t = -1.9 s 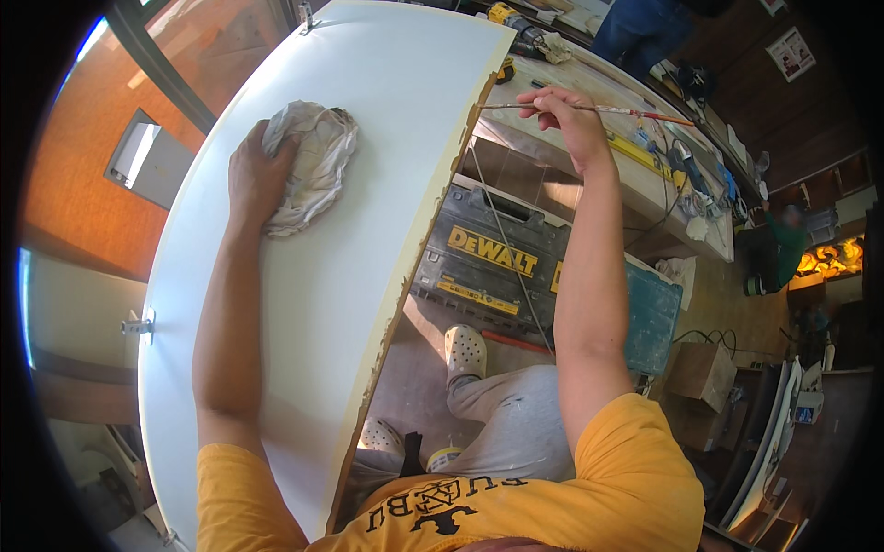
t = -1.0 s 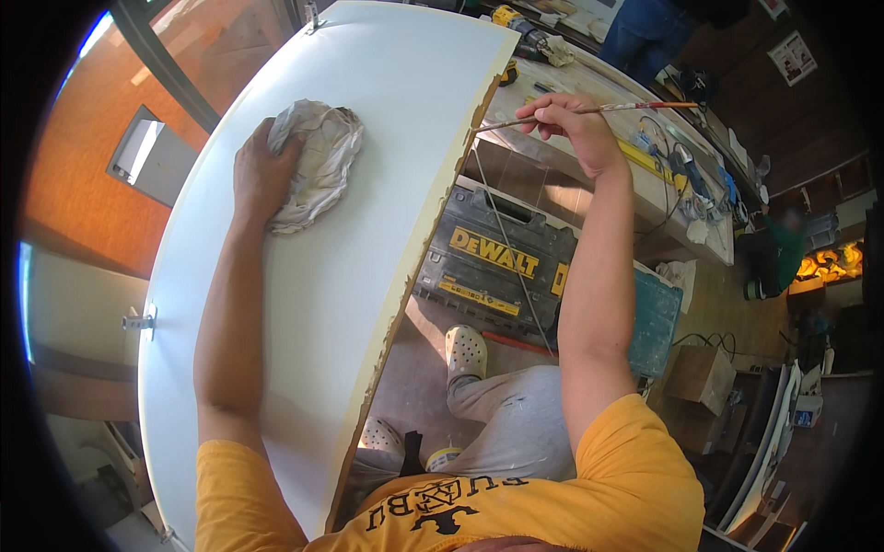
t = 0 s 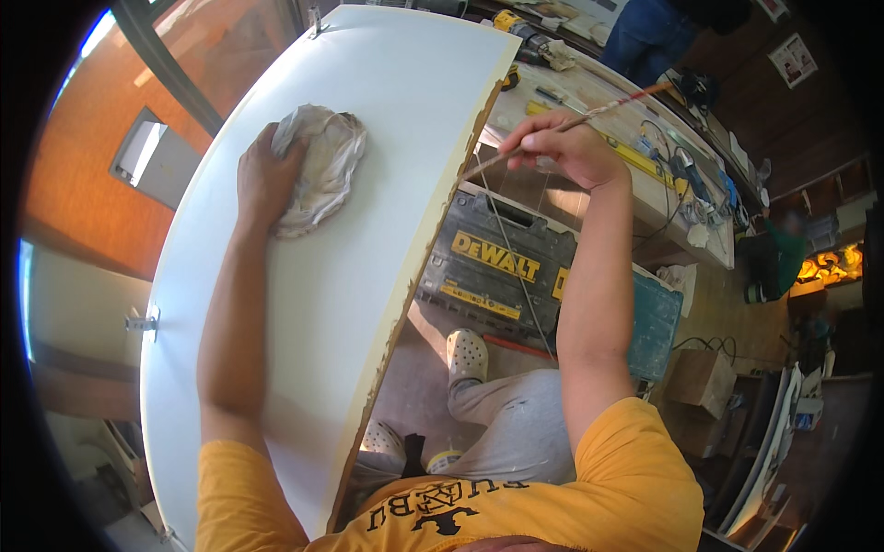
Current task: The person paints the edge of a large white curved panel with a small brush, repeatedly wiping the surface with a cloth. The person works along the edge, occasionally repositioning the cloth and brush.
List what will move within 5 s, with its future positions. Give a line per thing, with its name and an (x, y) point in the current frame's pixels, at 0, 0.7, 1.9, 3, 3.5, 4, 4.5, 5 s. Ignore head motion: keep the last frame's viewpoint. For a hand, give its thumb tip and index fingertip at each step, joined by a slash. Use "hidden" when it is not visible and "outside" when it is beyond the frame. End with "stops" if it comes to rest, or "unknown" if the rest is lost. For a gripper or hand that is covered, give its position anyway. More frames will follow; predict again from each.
thin paintbrush with red-orange handle: (566, 127) (605, 101) (598, 97) (600, 90) (597, 94) (631, 114) (576, 176) (490, 203)
stained white cloth: (320, 168) (320, 173) (325, 171) (326, 170) (325, 170) (329, 165) (281, 170) (285, 303)
left hand: (305, 138)/(277, 126) (304, 139)/(279, 131) (306, 139)/(282, 131) (307, 138)/(286, 131) (307, 139)/(284, 131) (309, 133)/(286, 120) (266, 112)/(279, 105) (251, 98)/(297, 76)
right hand: (531, 134)/(512, 138) (567, 73)/(550, 73) (558, 74)/(542, 76) (558, 72)/(543, 75) (556, 76)/(541, 79) (581, 85)/(563, 85) (558, 106)/(558, 99) (321, 211)/(333, 190)

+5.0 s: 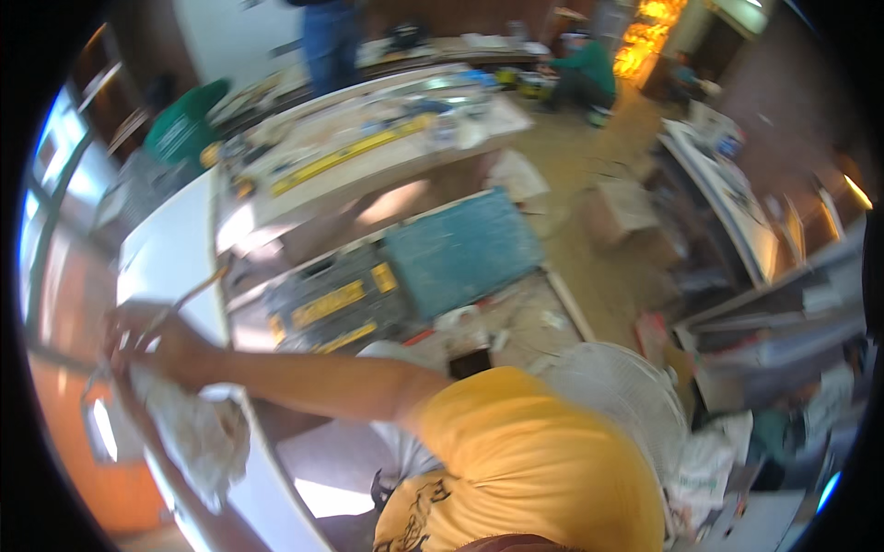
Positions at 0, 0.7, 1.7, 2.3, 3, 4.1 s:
thin paintbrush with red-orange handle: (163, 317) (136, 373) (158, 372) (155, 377) (199, 386) (513, 260)
stained white cloth: (191, 431) (262, 297) (235, 301) (234, 225) (244, 393) (160, 410)
left hand: (105, 346)/(115, 320) (88, 349)/(113, 364) (156, 357)/(161, 368) (155, 355)/(158, 362) (224, 371)/(221, 361) (128, 402)/(131, 386)
right hand: (122, 362)/(121, 355) (240, 271)/(241, 259) (221, 273)/(225, 269) (237, 186)/(240, 189) (214, 333)/(207, 336) (470, 249)/(462, 254)

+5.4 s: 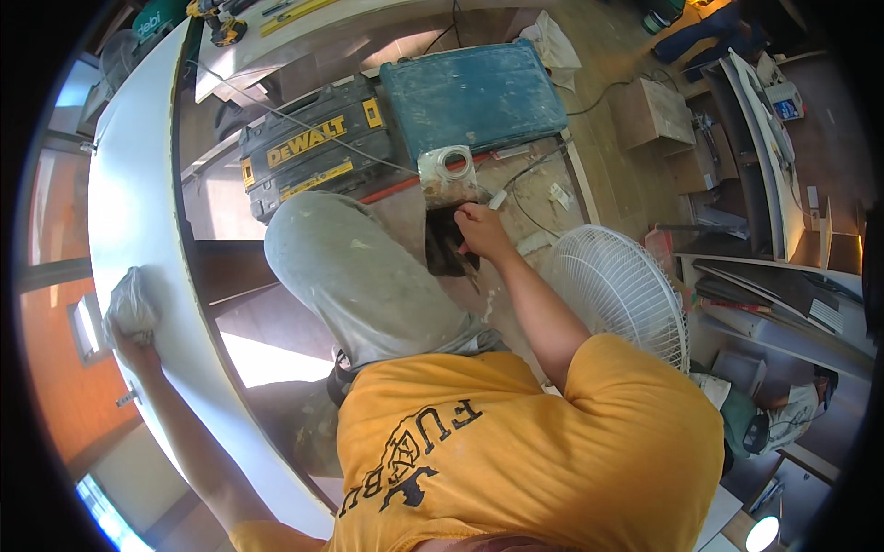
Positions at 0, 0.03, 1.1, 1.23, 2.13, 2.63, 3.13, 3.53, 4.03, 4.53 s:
thin paintbrush with red-orange handle: (463, 251) (463, 251) (461, 248) (461, 247) outside outside outside stops
stained white cloth: (133, 306) (133, 306) (134, 305) (135, 306) (132, 207) (132, 187) stops
left hand: (109, 315)/(117, 307) (109, 315)/(117, 306) (111, 314)/(121, 303) (112, 317)/(118, 304) (102, 201)/(114, 200) (114, 175)/(113, 190) stops
right hand: (459, 214)/(458, 225) (458, 214)/(457, 225) (445, 216)/(447, 222) (447, 214)/(447, 217) outside outside outside stops

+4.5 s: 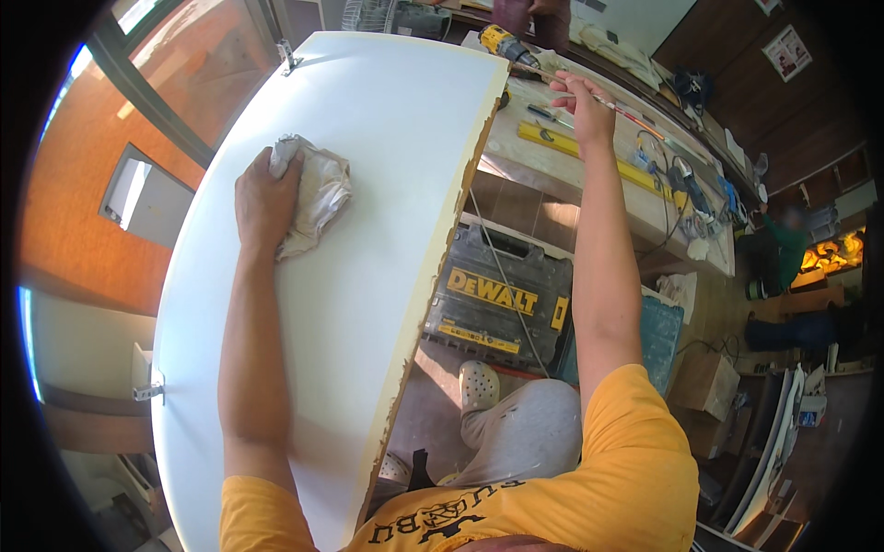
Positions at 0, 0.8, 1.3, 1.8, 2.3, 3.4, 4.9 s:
thin paintbrush with red-orange handle: (590, 97) (587, 101) (583, 100) (586, 104) (594, 102) (596, 114) (247, 181)
stained white cloth: (314, 195) (314, 195) (316, 194) (316, 194) (317, 193) (316, 192) (535, 141)
left hand: (298, 152)/(282, 166) (298, 151)/(284, 164) (300, 152)/(285, 163) (298, 151)/(284, 162) (300, 151)/(285, 164) (299, 151)/(284, 162) (214, 145)/(229, 143)
right hand: (568, 79)/(555, 75) (560, 85)/(546, 84) (556, 84)/(544, 78) (557, 90)/(543, 88) (565, 88)/(552, 84) (565, 101)/(548, 98) (544, 115)/(551, 111)

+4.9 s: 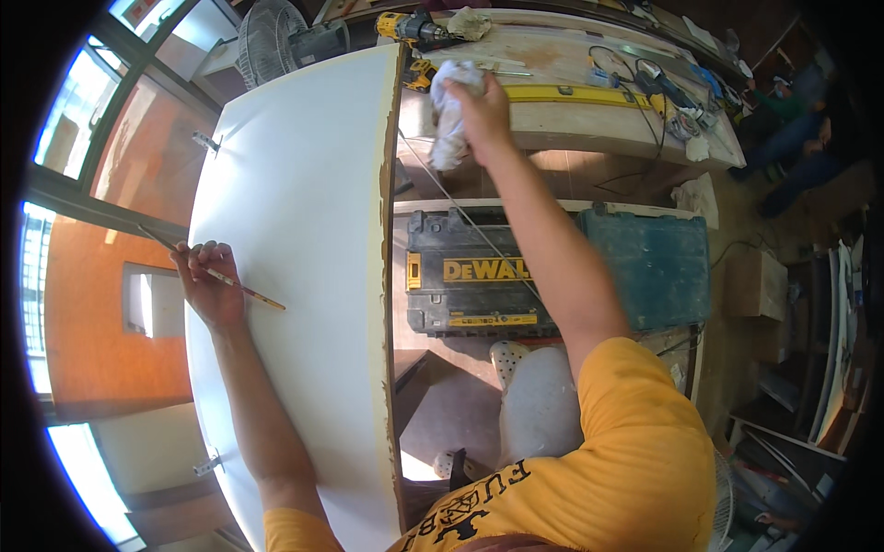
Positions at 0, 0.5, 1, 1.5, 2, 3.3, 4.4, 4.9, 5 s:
thin paintbrush with red-orange handle: (211, 272) (219, 272) (226, 270) (227, 265) (218, 279) (538, 223) (437, 27) (449, 23) (453, 21)
stained white cloth: (453, 110) (401, 110) (407, 70) (407, 179) (476, 324) (269, 445) (262, 292) stops
left hand: (172, 257)/(183, 249) (184, 248)/(197, 239) (193, 241)/(208, 230) (193, 235)/(209, 226) (186, 250)/(199, 243) (204, 364)/(234, 367) (296, 198)/(298, 213) stops
right hand: (448, 81)/(457, 72) (398, 100)/(399, 103) (403, 44)/(411, 44) (398, 150)/(396, 149) (453, 308)/(450, 292) (515, 196)/(475, 164) (413, 23)/(406, 29) stops

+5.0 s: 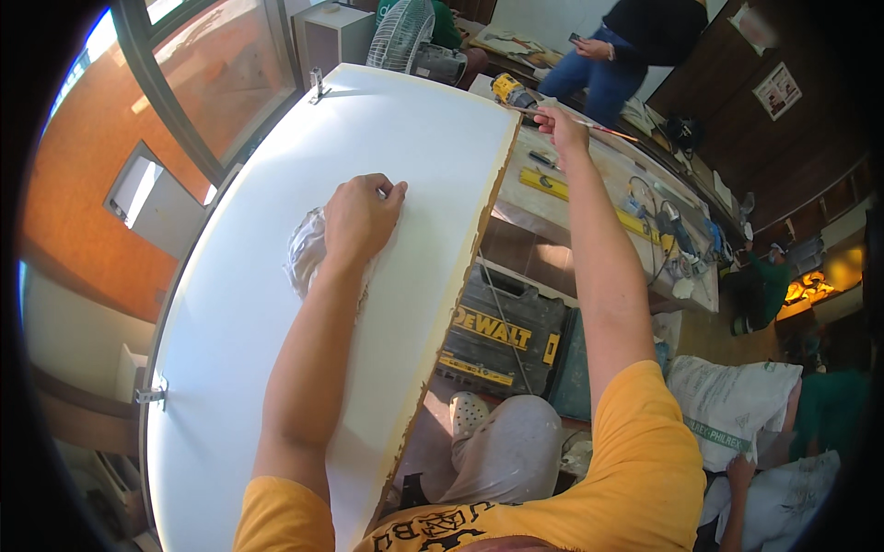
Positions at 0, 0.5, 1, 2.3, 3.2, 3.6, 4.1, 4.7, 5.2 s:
thin paintbrush with red-orange handle: (569, 120) (568, 115) (584, 123) (533, 96) (553, 96) (530, 96) (525, 92) (550, 93) (544, 96)
right hand: (546, 106)/(536, 107) (542, 102)/(534, 105) (558, 110)/(550, 112) (495, 86)/(492, 91) (515, 87)/(514, 93) (497, 88)/(498, 93) (495, 89)/(495, 89) (519, 92)/(521, 96) (514, 92)/(515, 95)

